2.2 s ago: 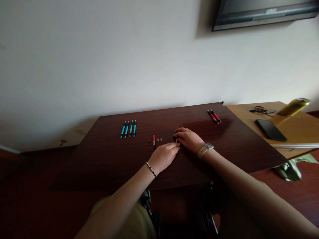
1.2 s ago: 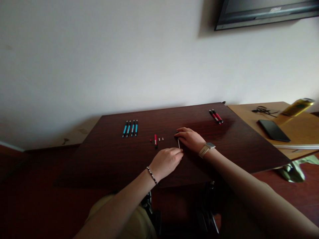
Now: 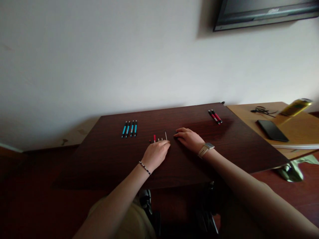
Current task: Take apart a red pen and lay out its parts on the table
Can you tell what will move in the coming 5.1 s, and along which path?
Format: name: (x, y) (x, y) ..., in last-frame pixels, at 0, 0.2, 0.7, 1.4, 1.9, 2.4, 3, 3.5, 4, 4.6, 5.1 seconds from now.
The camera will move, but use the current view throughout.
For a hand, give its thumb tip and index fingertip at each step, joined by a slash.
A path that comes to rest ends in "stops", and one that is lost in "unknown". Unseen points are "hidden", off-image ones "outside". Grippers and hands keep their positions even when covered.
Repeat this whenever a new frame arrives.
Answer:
black pen grip section: hidden hidden hidden (175, 137) (175, 137) (171, 136) (171, 134) (171, 134) (173, 132) (176, 130) (177, 130)
small silver pen tip: hidden hidden hidden hidden hidden (171, 130) (171, 128) (171, 129) (174, 124) (177, 123) (177, 124)
left hand: (168, 147)/(171, 147) (167, 146)/(170, 146) (168, 147)/(171, 148) (179, 155)/(181, 156) (180, 156)/(181, 156) (180, 156)/(180, 156) (180, 156)/(180, 157) (179, 155)/(180, 156) (179, 156)/(181, 157) (180, 151)/(179, 141) (179, 148)/(176, 141)
right hand: (179, 138)/(174, 137) (179, 138)/(174, 137) (179, 138)/(174, 137) (179, 139)/(172, 132) (178, 138)/(173, 134) (175, 138)/(170, 136) (174, 137)/(169, 137) (174, 138)/(169, 137) (177, 132)/(170, 128) (178, 131)/(172, 126) (178, 132)/(172, 128)

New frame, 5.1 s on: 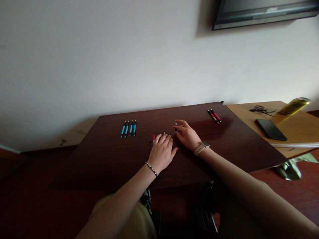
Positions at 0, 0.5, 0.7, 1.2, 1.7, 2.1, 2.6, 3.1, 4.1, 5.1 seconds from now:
black pen grip section: (176, 129) (172, 134) (171, 134) (172, 134) (171, 134) (171, 135) stops
small silver pen tip: (176, 123) (174, 127) (173, 128) (172, 128) (172, 128) (172, 129) (172, 129) (173, 131) (174, 134) (181, 132)
left hand: (178, 148)/(175, 140) (177, 150)/(174, 143) (177, 150)/(174, 142) (177, 151)/(175, 143) (175, 150)/(173, 144) (176, 150)/(173, 143) (176, 150)/(174, 143) (174, 148)/(173, 145) (166, 138)/(166, 142) (165, 136)/(164, 143)
right hand: (178, 132)/(172, 128) (176, 135)/(170, 131) (176, 136)/(169, 132) (176, 136)/(168, 132) (175, 136)/(168, 133) (175, 137)/(168, 133) (175, 137)/(168, 133) (174, 138)/(172, 134) (175, 135)/(177, 129) (181, 133)/(184, 128)

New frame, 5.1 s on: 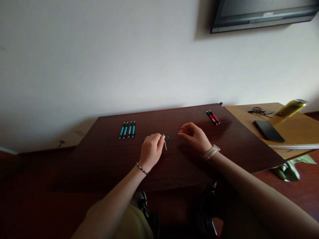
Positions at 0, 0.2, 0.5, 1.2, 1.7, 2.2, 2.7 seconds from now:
left hand: (164, 137)/(163, 144) (164, 138)/(163, 144) (165, 138)/(164, 144) (163, 138)/(162, 141) (169, 141)/(167, 143) (171, 143)/(170, 147) (184, 162)/(180, 164)
right hand: (180, 134)/(182, 130) (185, 137)/(181, 130) (182, 138)/(176, 130) (179, 137)/(175, 128) (172, 145)/(169, 131) (174, 143)/(171, 129) (176, 140)/(172, 126)

